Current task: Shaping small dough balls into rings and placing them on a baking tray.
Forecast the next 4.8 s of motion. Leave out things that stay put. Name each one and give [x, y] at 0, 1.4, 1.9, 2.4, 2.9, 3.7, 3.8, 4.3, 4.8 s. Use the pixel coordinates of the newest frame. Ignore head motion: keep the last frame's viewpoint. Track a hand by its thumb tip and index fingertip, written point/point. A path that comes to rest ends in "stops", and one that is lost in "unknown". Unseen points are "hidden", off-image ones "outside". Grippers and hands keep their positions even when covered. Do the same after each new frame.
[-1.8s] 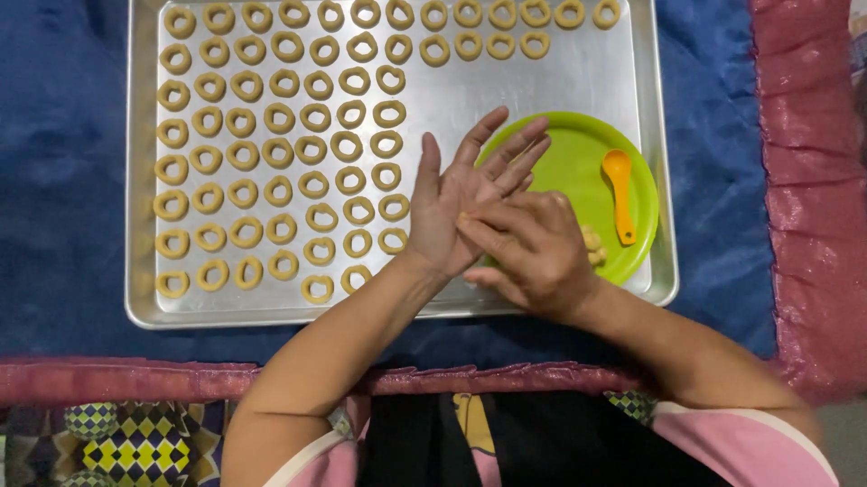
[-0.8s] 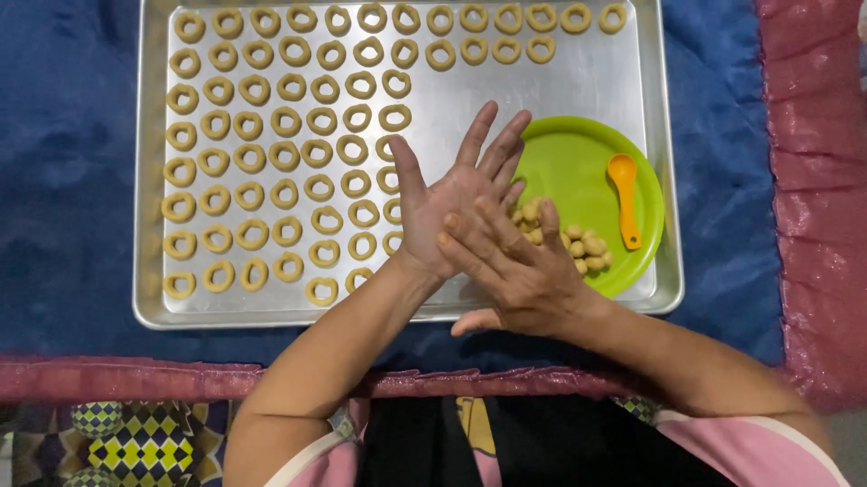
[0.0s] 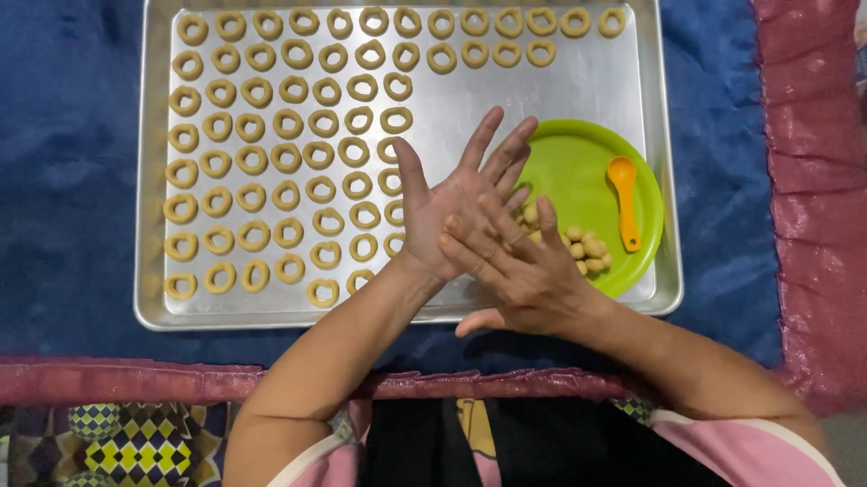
small piece of yellow dough: hidden hidden [452, 211] hidden hidden hidden [476, 223] hidden hidden
left hand: [390, 142]/[500, 108] [392, 147]/[508, 116] [393, 146]/[508, 116] [396, 143]/[511, 120] [399, 144]/[512, 121] [401, 145]/[517, 123] [400, 146]/[519, 122] [404, 146]/[521, 122] [443, 154]/[545, 142]
right hand: [452, 312]/[448, 219] [451, 288]/[458, 192] [453, 300]/[453, 199] [450, 314]/[442, 221] [446, 313]/[442, 221] [448, 310]/[444, 213] [454, 292]/[461, 184] [446, 314]/[440, 219] [479, 230]/[482, 204]

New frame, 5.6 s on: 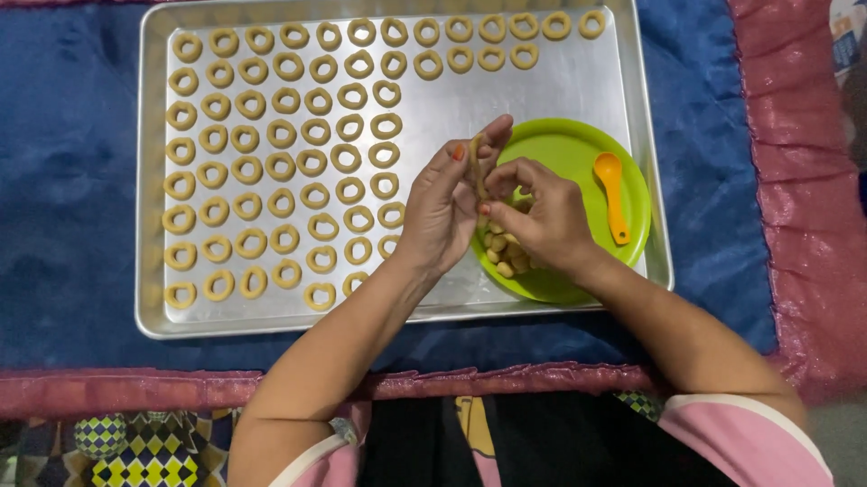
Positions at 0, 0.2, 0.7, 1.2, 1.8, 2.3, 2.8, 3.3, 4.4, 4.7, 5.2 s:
small piece of yellow dough: [475, 165] [476, 168] [516, 174] [511, 188] [519, 184] [563, 59] [558, 38] [555, 46] [543, 71] stops
left hand: [463, 146]/[484, 156] [461, 145]/[481, 155] [487, 157]/[490, 146] [500, 172]/[503, 169] [516, 184]/[513, 173] [545, 54]/[551, 39] [541, 29]/[543, 20] [544, 32]/[548, 36] [411, 155]/[462, 138] [362, 165]/[465, 131] [353, 165]/[461, 122]
right hand: [481, 211]/[489, 189] [486, 208]/[489, 190] [536, 172]/[536, 154] [526, 160]/[534, 144] [524, 178]/[523, 164] [574, 53]/[573, 43] [566, 34]/[566, 31] [571, 36]/[566, 37] [533, 193]/[535, 177] [432, 289]/[429, 213] [432, 327]/[431, 229]

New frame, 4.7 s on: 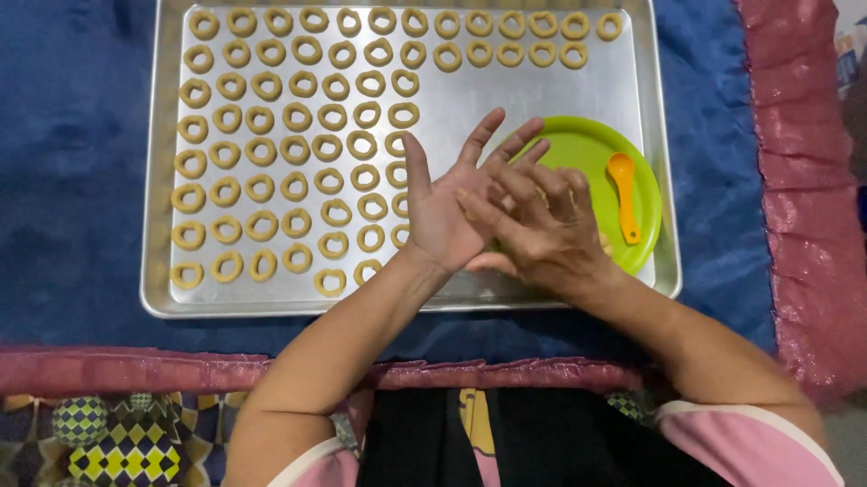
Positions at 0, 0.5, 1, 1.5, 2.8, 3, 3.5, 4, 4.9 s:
left hand: [396, 140]/[499, 111] [389, 139]/[496, 101] [390, 141]/[498, 102] [391, 141]/[505, 102] [395, 144]/[506, 111] [396, 143]/[510, 112] stops
right hand: [461, 267]/[461, 191] [458, 306]/[461, 208] [458, 306]/[451, 214] [459, 295]/[459, 196] [461, 289]/[468, 188] [467, 288]/[471, 180] [465, 305]/[460, 202] [464, 298]/[460, 197] [462, 293]/[464, 195]

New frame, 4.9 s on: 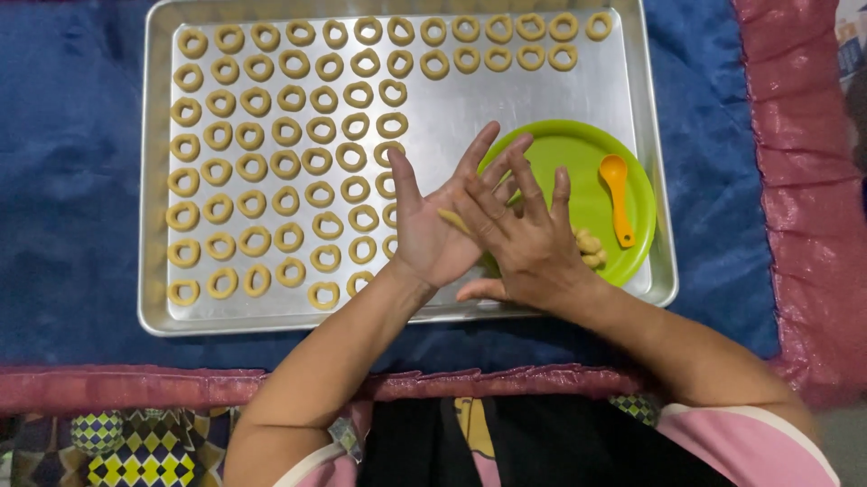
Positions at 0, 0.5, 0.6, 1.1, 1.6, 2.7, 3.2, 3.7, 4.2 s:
small piece of yellow dough: [457, 221] [461, 224] [458, 223] [443, 217] [468, 226] [477, 156] [502, 170] [510, 159] [524, 143]
left hand: [379, 155]/[495, 123] [381, 157]/[493, 126] [379, 156]/[494, 125] [383, 155]/[497, 124] [389, 152]/[502, 129] [447, 115]/[465, 112] [478, 141]/[481, 134] [493, 157]/[491, 148] [511, 135]/[510, 128]
right hand: [448, 300]/[446, 203] [447, 303]/[443, 203] [448, 311]/[439, 210] [446, 312]/[437, 211] [453, 287]/[465, 178] [492, 185]/[500, 164] [519, 133]/[513, 120] [516, 138]/[511, 131] [525, 136]/[526, 126]

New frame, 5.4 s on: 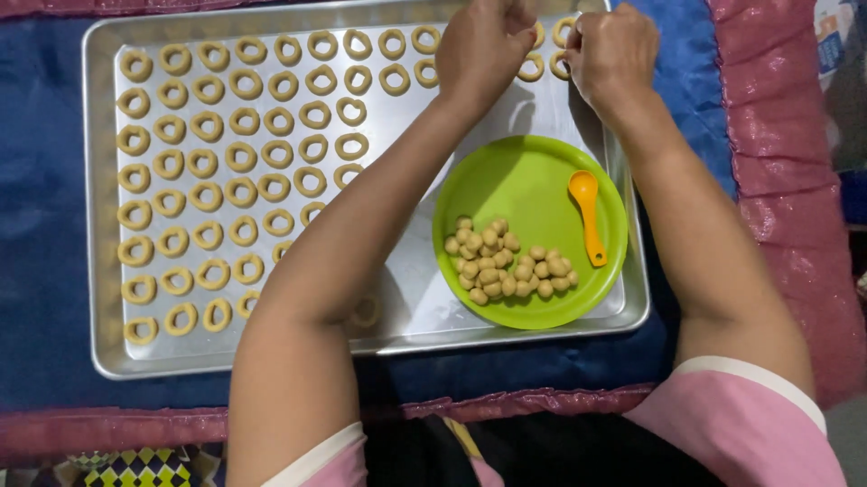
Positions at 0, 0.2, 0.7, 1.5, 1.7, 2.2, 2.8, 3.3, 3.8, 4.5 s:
small piece of yellow dough: [562, 65] [561, 64] [533, 107] stops
left hand: [527, 36]/[524, 28] [487, 71]/[487, 56] [427, 202]/[426, 172] [285, 197]/[407, 143] [286, 197]/[411, 139] [280, 198]/[410, 139] [296, 193]/[415, 150] [302, 194]/[421, 147] [309, 191]/[427, 153] [306, 193]/[438, 155]
right hand: [570, 50]/[579, 43] [578, 45]/[579, 36] [479, 254]/[465, 232] [379, 359]/[371, 256] [380, 366]/[370, 271] [378, 354]/[374, 253] [381, 364]/[369, 271] [381, 356]/[371, 263] [384, 342]/[382, 250] [401, 326]/[400, 219]

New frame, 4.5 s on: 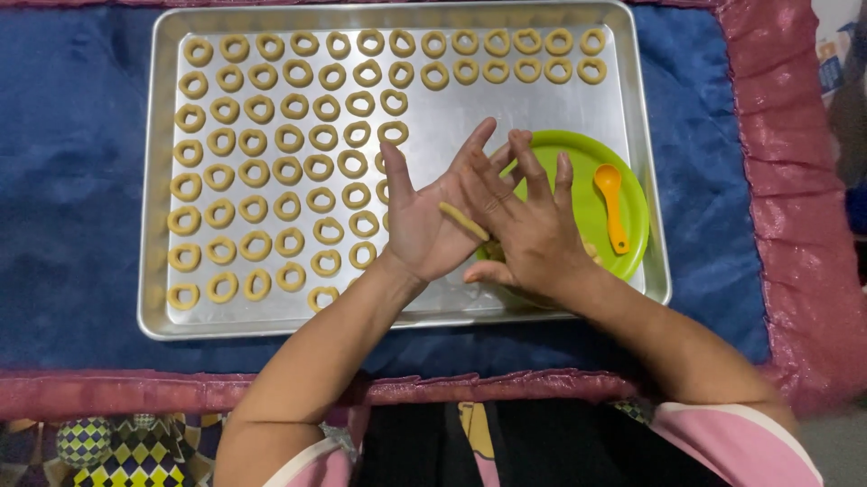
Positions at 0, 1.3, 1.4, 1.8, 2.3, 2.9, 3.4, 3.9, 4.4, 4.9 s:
small piece of yellow dough: [463, 221] [439, 206] [466, 217] [433, 217] [446, 194] [463, 166] [479, 161] [481, 174] [465, 157] [417, 91]
left hand: [380, 144]/[495, 121] [382, 145]/[493, 119] [383, 144]/[494, 121] [382, 145]/[491, 120] [410, 150]/[502, 127] [458, 147]/[478, 151] [446, 142]/[448, 128] [472, 164]/[467, 155] [458, 150]/[457, 137] [391, 89]/[396, 72]
right hand: [454, 277]/[458, 177] [443, 290]/[442, 197] [446, 275]/[456, 176] [438, 302]/[436, 207] [451, 223]/[455, 199] [462, 206]/[469, 174] [515, 165]/[515, 151] [496, 155]/[503, 139] [465, 144]/[465, 133] [425, 79]/[424, 74]

